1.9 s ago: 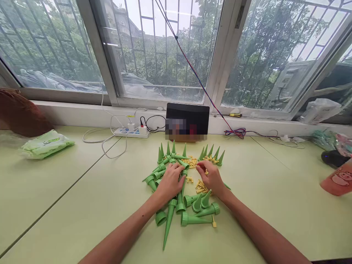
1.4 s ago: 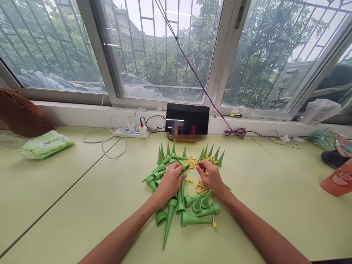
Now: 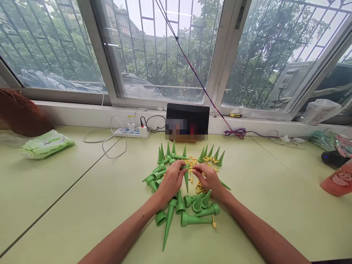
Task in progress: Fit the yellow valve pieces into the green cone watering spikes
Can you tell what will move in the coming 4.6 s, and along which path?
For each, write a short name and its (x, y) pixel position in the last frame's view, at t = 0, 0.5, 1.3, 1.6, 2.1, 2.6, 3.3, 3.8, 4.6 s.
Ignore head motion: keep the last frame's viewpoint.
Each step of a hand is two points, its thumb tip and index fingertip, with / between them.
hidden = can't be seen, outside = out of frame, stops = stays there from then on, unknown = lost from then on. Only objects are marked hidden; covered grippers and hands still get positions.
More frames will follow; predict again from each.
right hand: (194, 171)/(191, 171) (193, 172)/(191, 171) (194, 171)/(192, 174) (194, 171)/(194, 177) (195, 170)/(197, 179) (194, 170)/(195, 177) (193, 172)/(192, 173) stops

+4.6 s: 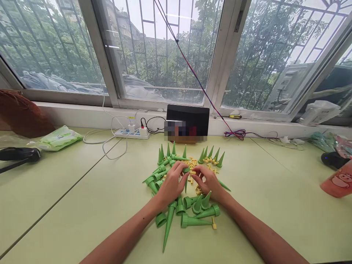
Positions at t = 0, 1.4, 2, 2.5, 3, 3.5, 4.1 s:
right hand: (192, 175)/(192, 173) (191, 175)/(192, 174) (194, 172)/(198, 183) (192, 175)/(193, 179) (194, 173)/(199, 184) (191, 175)/(193, 179) (192, 175)/(201, 183)

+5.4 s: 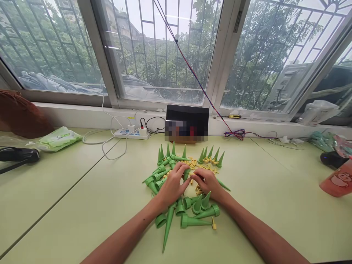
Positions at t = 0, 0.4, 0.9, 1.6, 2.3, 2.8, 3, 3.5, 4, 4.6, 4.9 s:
green cone watering spike: (186, 177) (186, 177) (186, 177) (186, 177) (187, 177) (186, 175) (185, 173) (187, 169) (191, 169) (198, 170) (202, 170)
left hand: (190, 177)/(192, 170) (190, 177)/(192, 171) (191, 178)/(192, 171) (190, 178)/(192, 171) (191, 178)/(193, 171) (189, 172)/(189, 164) (185, 167)/(185, 164) (183, 163)/(178, 165) (186, 167)/(183, 172) (185, 171)/(187, 171) (185, 171)/(188, 171)
right hand: (192, 175)/(197, 182) (193, 174)/(200, 183) (193, 175)/(201, 183) (193, 174)/(200, 183) (194, 173)/(200, 184) (197, 169)/(196, 178) (195, 170)/(196, 179) (193, 175)/(191, 167) (198, 171)/(196, 168) (203, 168)/(201, 169) (205, 165)/(204, 167)

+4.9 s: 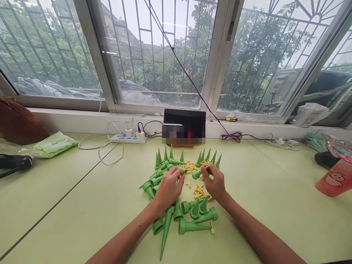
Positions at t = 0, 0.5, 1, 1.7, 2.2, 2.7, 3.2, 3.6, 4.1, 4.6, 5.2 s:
green cone watering spike: (200, 174) (213, 167) (220, 166) (221, 169) stops
right hand: (203, 169)/(202, 171) (218, 159)/(218, 169) (226, 155)/(227, 164) (221, 156)/(226, 165) (220, 157)/(225, 165) (220, 157)/(224, 164) (219, 156)/(223, 163) (219, 155)/(222, 164) (223, 155)/(227, 155) (191, 180)/(192, 177) (189, 185)/(190, 185)

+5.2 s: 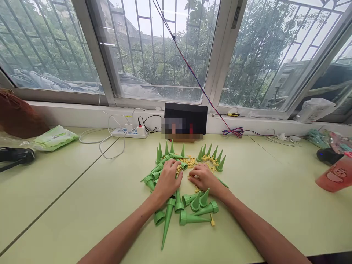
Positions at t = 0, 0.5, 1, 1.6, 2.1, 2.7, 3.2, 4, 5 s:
green cone watering spike: hidden hidden hidden (171, 172) (172, 176) (172, 171) (176, 168) (181, 170) (186, 170)
small yellow valve piece: (190, 177) (190, 174) (190, 173) (189, 172) (188, 170) (190, 168) stops
left hand: (181, 170)/(184, 165) (175, 170)/(178, 161) (176, 171)/(178, 160) (174, 169)/(177, 164) (172, 167)/(175, 167) (172, 160)/(175, 159) (178, 162)/(178, 161) (183, 165)/(181, 170) (185, 168)/(186, 172)
right hand: (189, 179)/(190, 179) (190, 175)/(189, 177) (191, 174)/(189, 177) (191, 172)/(188, 174) (192, 171)/(188, 172) (193, 169)/(189, 170) (194, 167)/(191, 170) (194, 167)/(190, 168) (195, 168)/(189, 167)

